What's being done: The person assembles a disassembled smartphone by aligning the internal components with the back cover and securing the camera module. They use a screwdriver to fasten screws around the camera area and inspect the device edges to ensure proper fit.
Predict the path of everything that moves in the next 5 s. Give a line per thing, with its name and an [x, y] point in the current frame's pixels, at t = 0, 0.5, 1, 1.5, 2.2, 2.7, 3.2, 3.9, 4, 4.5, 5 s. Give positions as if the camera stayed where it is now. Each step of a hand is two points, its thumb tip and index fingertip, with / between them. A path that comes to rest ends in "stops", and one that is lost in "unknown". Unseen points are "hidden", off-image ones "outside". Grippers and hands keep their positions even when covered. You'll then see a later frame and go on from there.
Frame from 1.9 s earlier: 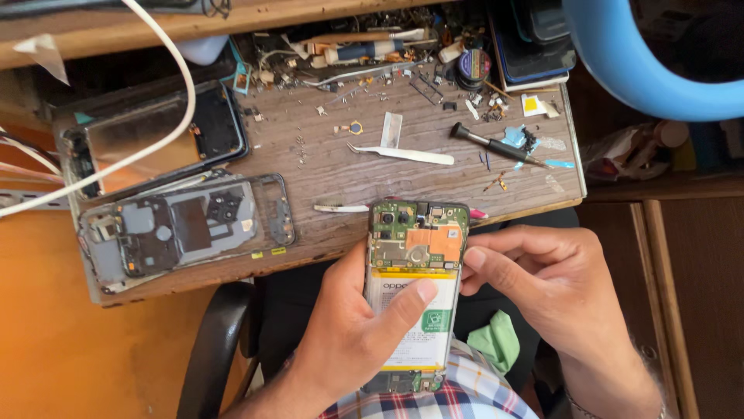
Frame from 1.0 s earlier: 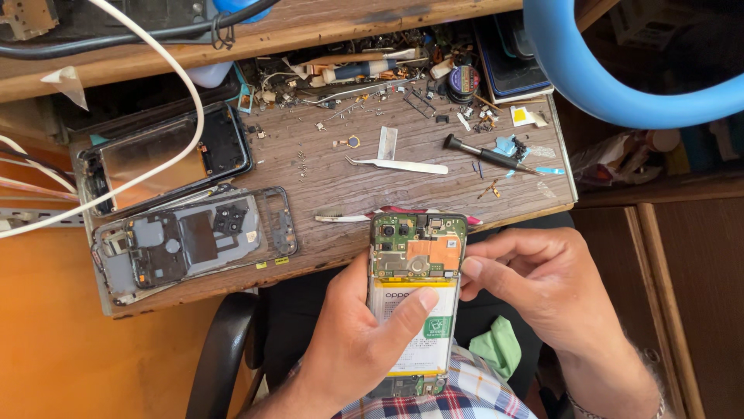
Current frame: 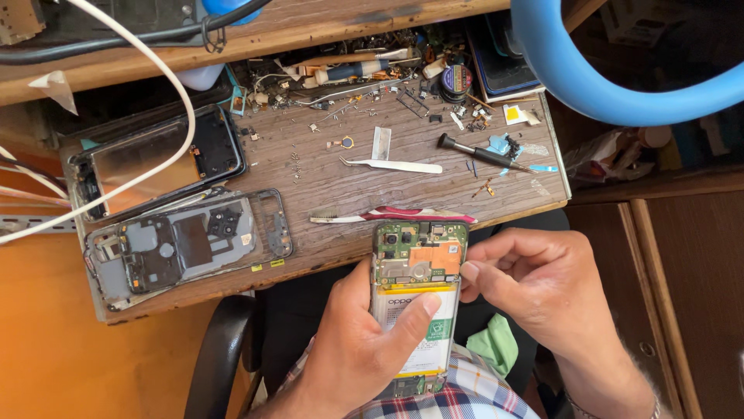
opened Oppo smartphone: [416, 307] [417, 306] [415, 306] [419, 310] [424, 309] [428, 314] [432, 320] [425, 314] [425, 315] [433, 318] [431, 311]
left hand: [432, 302]/[432, 265] [435, 304]/[432, 268] [434, 303]/[431, 269] [438, 308]/[437, 269] [439, 314]/[436, 269] [443, 319]/[448, 271] [446, 325]/[451, 275] [440, 313]/[437, 276] [438, 313]/[437, 277] [440, 323]/[438, 282] [443, 313]/[438, 270]
right hand: [471, 267]/[467, 264] [466, 263]/[462, 248] [476, 270]/[462, 248] [476, 268]/[467, 256] [475, 267]/[464, 245] [484, 273]/[470, 252] [489, 276]/[473, 261] [459, 246]/[438, 238] [457, 239]/[441, 245] [436, 254]/[428, 255] [424, 267]/[426, 261]

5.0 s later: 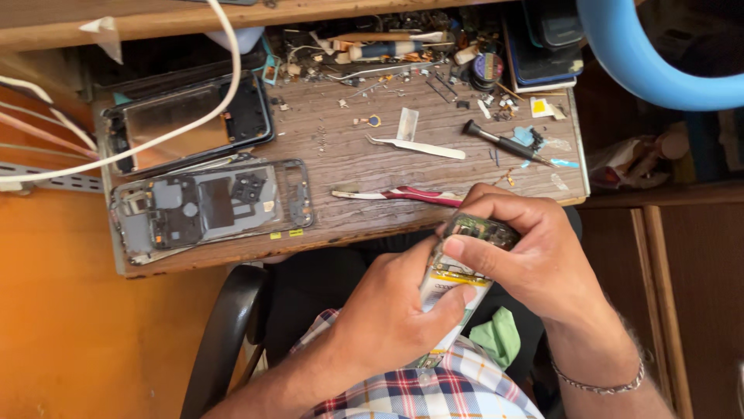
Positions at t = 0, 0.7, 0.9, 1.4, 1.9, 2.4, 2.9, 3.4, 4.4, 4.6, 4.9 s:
opened Oppo smartphone: [456, 291] [442, 277] [446, 275] [439, 274] [443, 272] [448, 271] [383, 307] [243, 325] [336, 273] [358, 269] [366, 270]
black plastic phone midframe: [227, 203] [227, 203] [227, 203] [227, 203] [227, 203] [227, 203] [227, 203] [234, 227] [425, 253] [452, 265] [454, 274]
left hand: [470, 293]/[466, 251] [461, 276]/[456, 243] [465, 273]/[461, 236] [460, 272]/[452, 240] [459, 268]/[449, 233] [452, 271]/[451, 234] [388, 300]/[387, 264] [238, 310]/[240, 281] [347, 260]/[333, 221] [372, 260]/[362, 216] [382, 262]/[371, 218]
right hand: [452, 248]/[453, 242] [480, 259]/[472, 246] [482, 256]/[476, 241] [477, 253]/[469, 231] [469, 247]/[468, 231] [449, 246]/[455, 212] [434, 226]/[447, 172] [304, 259]/[250, 170] [477, 308]/[487, 209] [580, 222]/[493, 215] [537, 234]/[462, 264]

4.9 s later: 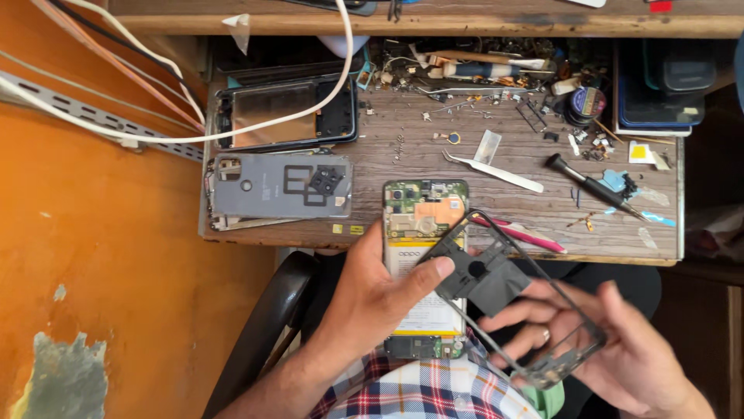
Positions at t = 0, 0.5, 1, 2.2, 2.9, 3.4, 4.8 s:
opened Oppo smartphone: [425, 268] [421, 260] [454, 235] [466, 240] [465, 226] [419, 226] [392, 257]
black plastic phone midframe: [513, 298] [523, 299] [474, 241] [466, 239] [471, 225] [422, 222] hidden
left hand: [445, 264]/[441, 220] [435, 255]/[432, 225] [369, 230]/[450, 201] [417, 230]/[454, 208] [420, 214]/[460, 186] [377, 224]/[416, 196] [338, 233]/[402, 221]
right hand: [611, 283]/[520, 291] [602, 329]/[514, 335] [468, 318]/[538, 230] [451, 326]/[536, 230] [501, 314]/[500, 265] [434, 317]/[490, 233] [469, 149]/[484, 139]

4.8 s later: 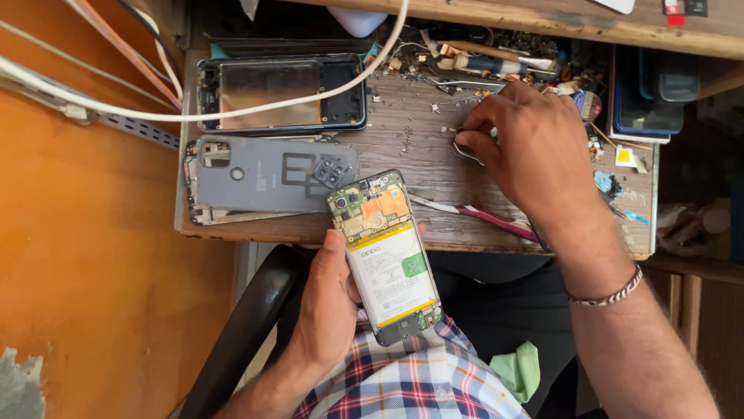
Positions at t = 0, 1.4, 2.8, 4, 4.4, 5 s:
opened Oppo smartphone: [385, 256] [394, 271] [399, 276] [399, 277] [398, 270] [399, 248]
black plastic phone midframe: hidden [496, 169] [496, 169] [496, 169] [496, 169] [562, 153]
small round fingerprint sensor: hidden [403, 237] [405, 243] [405, 246] [406, 229] [388, 210]
left hand: [328, 233]/[392, 217] [385, 255]/[396, 235] [392, 265]/[392, 247] [387, 253]/[397, 250] [381, 240]/[404, 230] [363, 222]/[398, 195]
right hand: [459, 140]/[475, 130] [414, 248]/[402, 235] [411, 250]/[400, 231] [418, 257]/[406, 238] [460, 222]/[465, 197] [526, 201]/[592, 139]

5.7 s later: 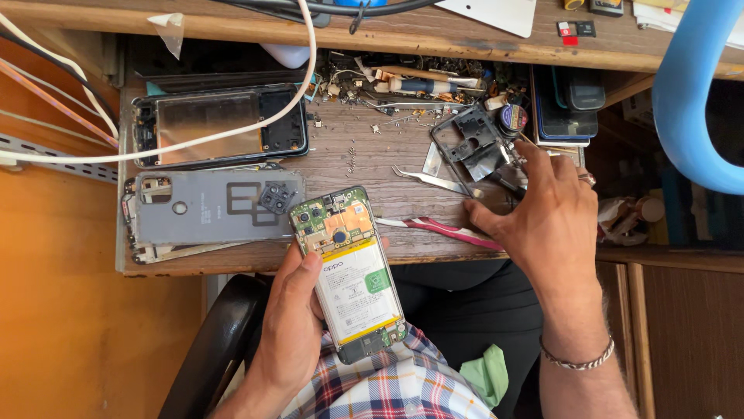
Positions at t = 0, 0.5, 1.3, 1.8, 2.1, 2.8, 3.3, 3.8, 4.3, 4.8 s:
opened Oppo smartphone: [348, 274] [355, 250] [364, 240] [364, 243] [365, 235] [370, 235] [373, 239] [379, 245] [381, 247] [392, 257]
black plastic phone midframe: [488, 166] [467, 190] [359, 242] [360, 245] [363, 237] [368, 236] [371, 240] [378, 245] [380, 247] [389, 258]
small round fingerprint sensor: [339, 236] [337, 217] [346, 214] [347, 219] [335, 211] [344, 211] [349, 215] [357, 218] [358, 217] [370, 227]
left hand: [309, 255]/[343, 222] [293, 236]/[350, 211] [295, 251]/[361, 217] [316, 250]/[352, 219] [303, 246]/[338, 207] [311, 240]/[349, 213] [317, 241]/[354, 216] [321, 247]/[359, 227] [325, 244]/[361, 231] [338, 244]/[377, 230]
right hand: [474, 207]/[522, 144] [461, 240]/[486, 173] [360, 302]/[397, 216] [373, 314]/[413, 220] [412, 323]/[411, 260] [409, 319]/[406, 280] [404, 324]/[401, 277] [437, 297]/[417, 275] [441, 295]/[416, 285] [444, 306]/[427, 290]

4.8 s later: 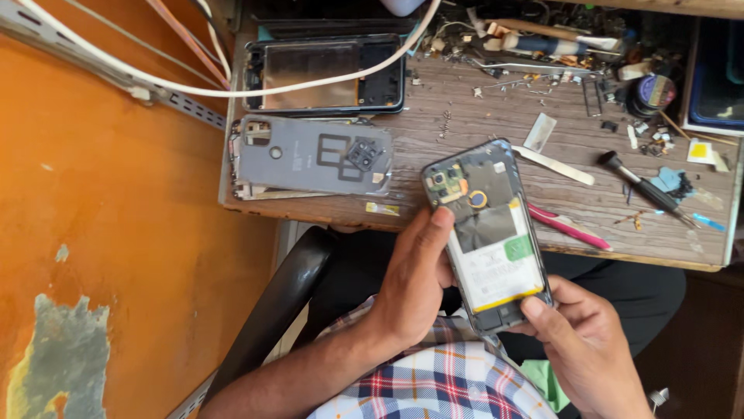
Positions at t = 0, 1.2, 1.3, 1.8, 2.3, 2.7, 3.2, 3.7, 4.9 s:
opened Oppo smartphone: [487, 236] [536, 356] [539, 357] [531, 341] [527, 350] [521, 365] [505, 396] [512, 386] [505, 397]
black plastic phone midframe: [487, 236] [536, 356] [539, 357] [531, 341] [527, 350] [521, 365] [505, 396] [512, 386] [504, 399]
small round fingerprint sensor: [477, 199] [556, 329] [560, 333] [547, 317] [549, 325] hidden hidden hidden hidden
left hand: [441, 209]/[480, 204] [533, 329]/[515, 342] [536, 333]/[520, 345] [521, 309]/[536, 318] [518, 371]/[518, 350] [499, 379]/[487, 361] [499, 410]/[492, 381] [489, 402]/[496, 365] [489, 409]/[486, 383]
right hand: [532, 301]/[512, 280] [547, 300]/[537, 283] [549, 297]/[538, 287] [597, 300]/[573, 283] [597, 308]/[575, 297] [545, 398]/[555, 342] [526, 415]/[535, 392] [519, 401]/[549, 386] outside/[527, 402]

